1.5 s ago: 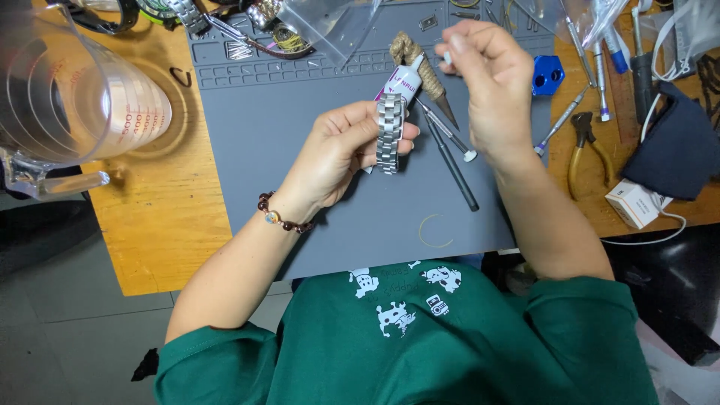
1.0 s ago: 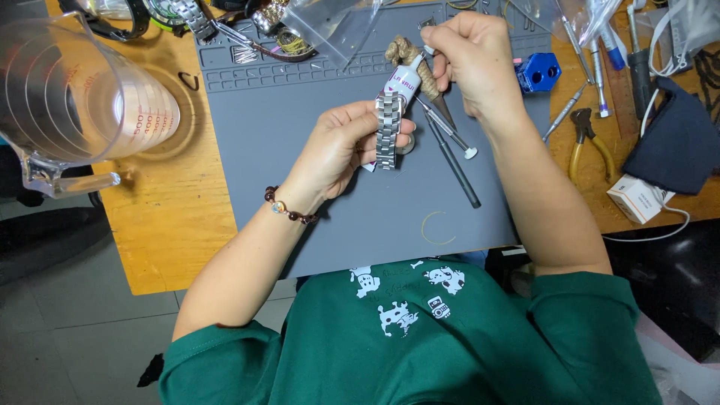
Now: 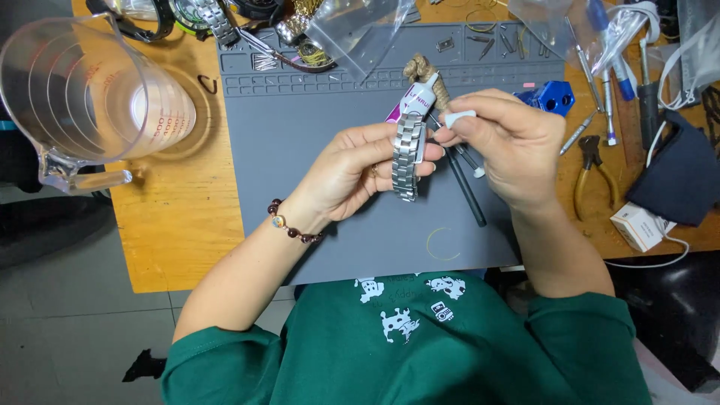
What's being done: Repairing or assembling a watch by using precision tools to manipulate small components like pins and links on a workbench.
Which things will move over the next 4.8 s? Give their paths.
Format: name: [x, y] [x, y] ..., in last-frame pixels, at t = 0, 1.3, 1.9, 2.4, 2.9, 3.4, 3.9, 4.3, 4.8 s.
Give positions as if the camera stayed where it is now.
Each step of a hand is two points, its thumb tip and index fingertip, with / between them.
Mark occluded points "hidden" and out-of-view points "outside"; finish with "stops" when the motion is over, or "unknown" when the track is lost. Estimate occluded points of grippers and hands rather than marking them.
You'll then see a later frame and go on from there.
silver metal-link wristwatch: [407, 158] [406, 154] [411, 144] [406, 138] [398, 132] [395, 131] [372, 125] [407, 139] [412, 140]
small white glue cap with pin: [459, 118] [437, 128] [428, 135] [423, 139] [415, 145] [411, 148] [470, 145] [464, 151] [442, 147]
left hand: [401, 142]/[428, 137] [398, 132]/[425, 132] [395, 137]/[412, 129] [396, 127]/[414, 117] [389, 123]/[408, 108] [388, 121]/[409, 102] [360, 118]/[359, 98] [393, 135]/[392, 119] [397, 140]/[391, 131]
right hand: [452, 121]/[453, 108] [433, 123]/[432, 117] [422, 134]/[424, 123] [418, 137]/[416, 129] [415, 146]/[409, 139] [411, 152]/[408, 145] [470, 152]/[466, 132] [460, 153]/[464, 142] [436, 146]/[444, 144]

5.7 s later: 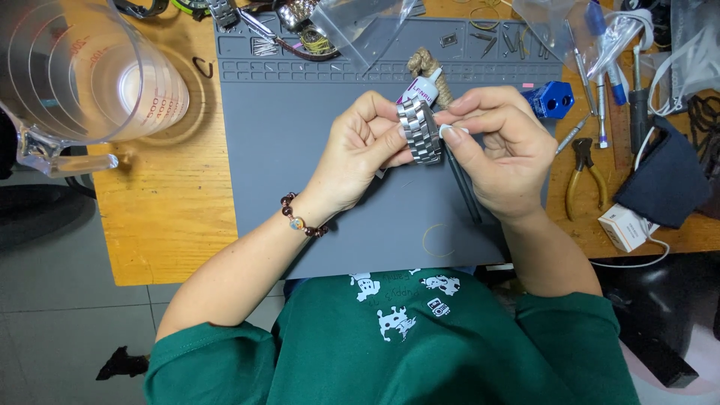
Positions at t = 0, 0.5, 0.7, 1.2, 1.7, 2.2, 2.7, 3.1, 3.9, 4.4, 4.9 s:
silver metal-link wristwatch: [420, 130] [419, 131] [420, 132] [420, 136] [422, 144] [421, 148] [391, 138] [386, 157] [395, 124] [384, 139] [409, 125]
small white glue cap with pin: [451, 130] [451, 128] [451, 128] [454, 129] [457, 125] [458, 122] [483, 121] [403, 168] [432, 137] [425, 172] [427, 170]
left hand: [407, 129]/[400, 124] [407, 130]/[400, 124] [408, 130]/[402, 124] [411, 131]/[410, 126] [414, 137]/[416, 129] [416, 140]/[416, 136] [381, 125]/[413, 115] [389, 147]/[391, 137] [393, 103]/[411, 95] [402, 109]/[373, 118] [407, 133]/[415, 104]
right hand: [446, 128]/[457, 128] [451, 124]/[459, 127] [451, 125]/[460, 127] [447, 124]/[459, 128] [449, 120]/[461, 126] [455, 115]/[467, 121] [484, 120]/[489, 115] [404, 167]/[402, 162] [431, 137]/[437, 135] [429, 159]/[432, 159] [436, 162]/[435, 163]

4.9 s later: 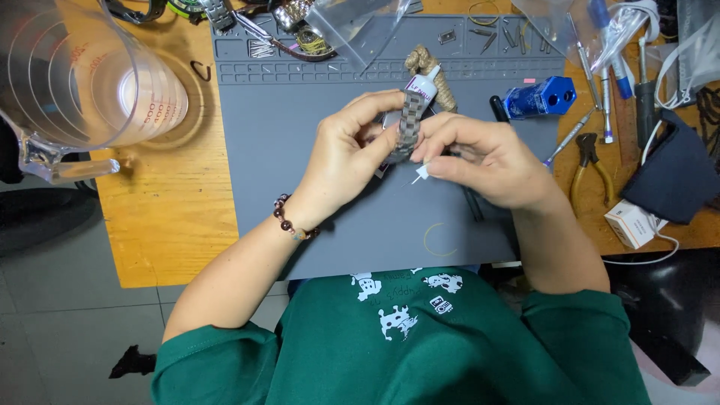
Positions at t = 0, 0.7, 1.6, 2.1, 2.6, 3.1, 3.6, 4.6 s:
silver metal-link wristwatch: [405, 126] [421, 150] [419, 147] [420, 146] [419, 130] [424, 131] [422, 126] [379, 90]
white and purple glue tube: [417, 91] [417, 91] [417, 91] [417, 91] [417, 91] [417, 91] [417, 91] [416, 116]
small white glue cap with pin: [423, 171] [457, 138] [443, 138] [448, 137] [478, 136] [456, 155] [453, 146] [463, 78]
left hand: [403, 133]/[411, 104] [428, 159]/[441, 123] [416, 142]/[434, 131] [413, 139]/[434, 125] [413, 152]/[434, 102] [421, 171]/[429, 88] [419, 166]/[426, 84] [426, 123]/[385, 64]
right hand: [431, 163]/[431, 164] [454, 134]/[469, 137] [434, 130]/[447, 135] [439, 128]/[453, 133] [479, 132]/[482, 129] [457, 152]/[469, 149] [453, 144]/[465, 142] [469, 70]/[470, 78]

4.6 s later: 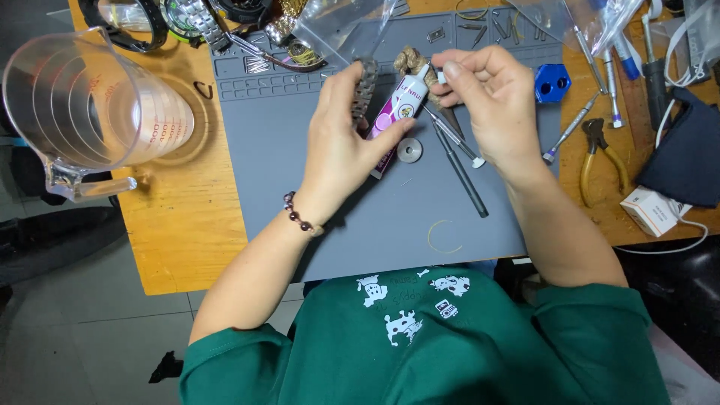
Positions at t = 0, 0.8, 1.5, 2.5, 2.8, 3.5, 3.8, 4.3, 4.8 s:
silver metal-link wristwatch: [361, 94] [416, 120] [415, 121] [414, 121] [414, 120] [413, 121] [413, 118] [408, 114] [417, 115]
white and purple glue tube: [395, 117] [423, 142] [424, 146] [422, 146] [422, 145] [422, 145] [421, 143] stops
small white glue cap with pin: [442, 77] [499, 111] [481, 118] [477, 119] [477, 118] [476, 118] [477, 117] [450, 122] [449, 130]
left hand: [410, 123]/[365, 70] [436, 162]/[419, 113] [434, 166]/[418, 117] [435, 166]/[417, 117] [433, 166]/[417, 115] [434, 165]/[417, 116] [433, 164]/[415, 115] [427, 154]/[412, 113] [420, 157]/[422, 113]
right hand: [447, 68]/[449, 75] [508, 94]/[522, 98] [490, 106]/[504, 109] [489, 104]/[501, 109] [489, 104]/[500, 109] [488, 104]/[499, 109] [490, 102]/[501, 108] [449, 115]/[453, 115] [449, 123]/[476, 141]

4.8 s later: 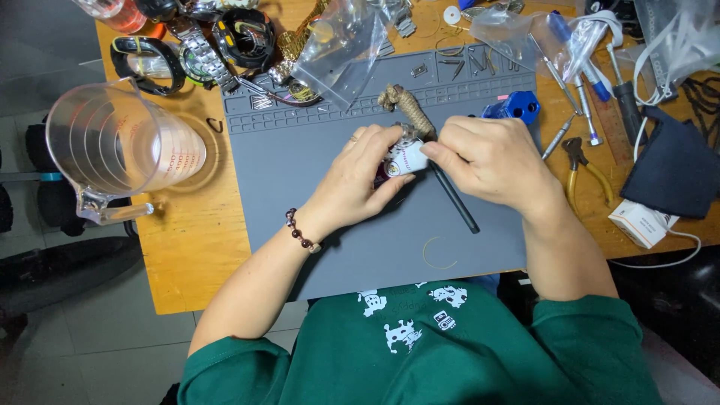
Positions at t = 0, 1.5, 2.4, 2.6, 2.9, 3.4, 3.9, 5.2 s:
silver metal-link wristwatch: [401, 138] [322, 118] [403, 146] [403, 142] [419, 183] [503, 362] [444, 188] [451, 210]
left hand: [407, 175]/[405, 136] [320, 132]/[298, 83] [384, 164]/[390, 146] [386, 169]/[383, 137] [414, 229]/[411, 197] [446, 399]/[478, 394] [412, 188]/[434, 143] [411, 234]/[440, 189]
right hand: [427, 143]/[454, 158] [306, 105]/[341, 79] [417, 139]/[408, 138] [428, 135]/[407, 124] [430, 154]/[413, 154] [518, 314]/[490, 320] [474, 203]/[470, 177] [488, 200]/[472, 207]

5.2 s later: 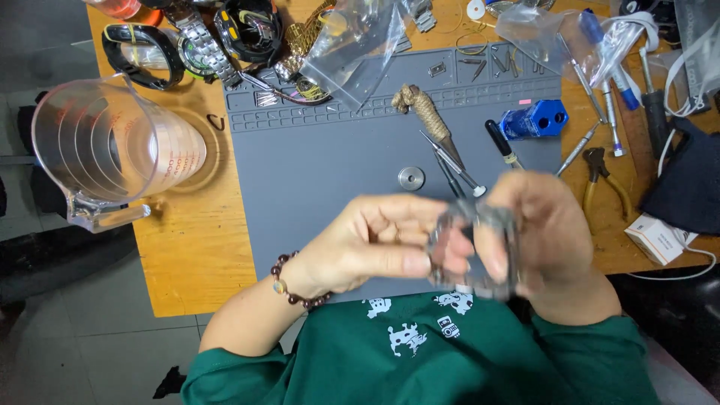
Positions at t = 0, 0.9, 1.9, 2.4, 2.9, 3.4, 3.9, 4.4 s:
silver metal-link wristwatch: [472, 250] [452, 214] [423, 199] [372, 166] [404, 156] [420, 181] stops
left hand: [425, 269]/[459, 219] [425, 259]/[440, 228] [397, 221]/[423, 208] [352, 130]/[374, 136] [417, 173]/[413, 166] [410, 187]/[395, 192] [419, 181]/[418, 174] [417, 181]/[420, 173]
right hand: [520, 253]/[497, 251] [494, 199]/[462, 181] [443, 203]/[433, 176] [393, 200]/[396, 162] [439, 183]/[440, 147] [424, 193]/[422, 175] [435, 171]/[426, 154] [432, 177]/[430, 158]

